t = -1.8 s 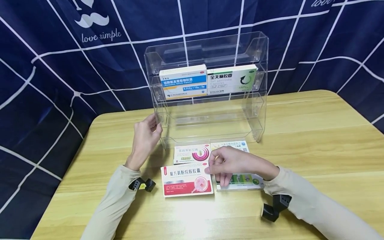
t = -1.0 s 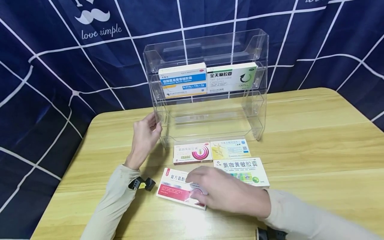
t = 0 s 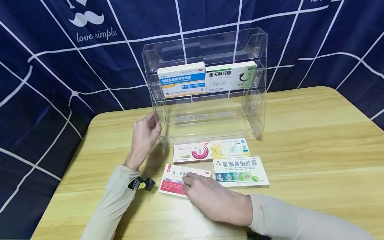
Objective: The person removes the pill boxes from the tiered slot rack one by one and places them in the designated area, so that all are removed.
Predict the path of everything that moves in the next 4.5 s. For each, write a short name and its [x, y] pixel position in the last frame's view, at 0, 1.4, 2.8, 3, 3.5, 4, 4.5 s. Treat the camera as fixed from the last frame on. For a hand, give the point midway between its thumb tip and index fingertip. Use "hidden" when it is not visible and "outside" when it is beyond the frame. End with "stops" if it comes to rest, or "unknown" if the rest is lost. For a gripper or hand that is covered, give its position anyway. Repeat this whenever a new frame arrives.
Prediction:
red and white medicine box: [185, 182] [191, 175] stops
right hand: [195, 193] [198, 186] [223, 114] [237, 87] [254, 65] [254, 66] [256, 69]

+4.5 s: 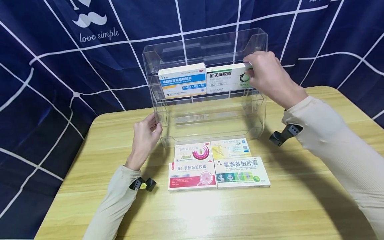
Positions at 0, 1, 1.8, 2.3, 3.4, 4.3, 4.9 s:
green and white medicine box with black arrow: [230, 78] [235, 71] [240, 64] [245, 81] [249, 141] [248, 171] [253, 191]
right hand: [256, 69] [263, 62] [271, 51] [278, 72] [276, 130] [275, 157] [279, 174]

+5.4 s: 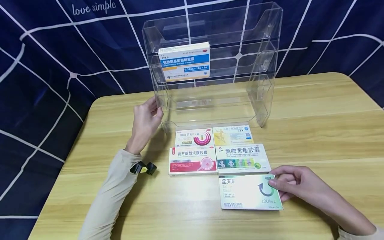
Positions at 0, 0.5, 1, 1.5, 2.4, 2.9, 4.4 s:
right hand: [277, 181] [266, 192] [252, 221] [253, 219] [252, 125] [243, 86] [215, 54]

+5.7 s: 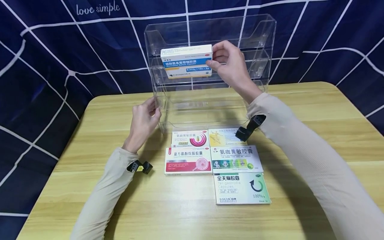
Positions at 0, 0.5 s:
blue, white and orange medicine box: [187, 62] [192, 56]

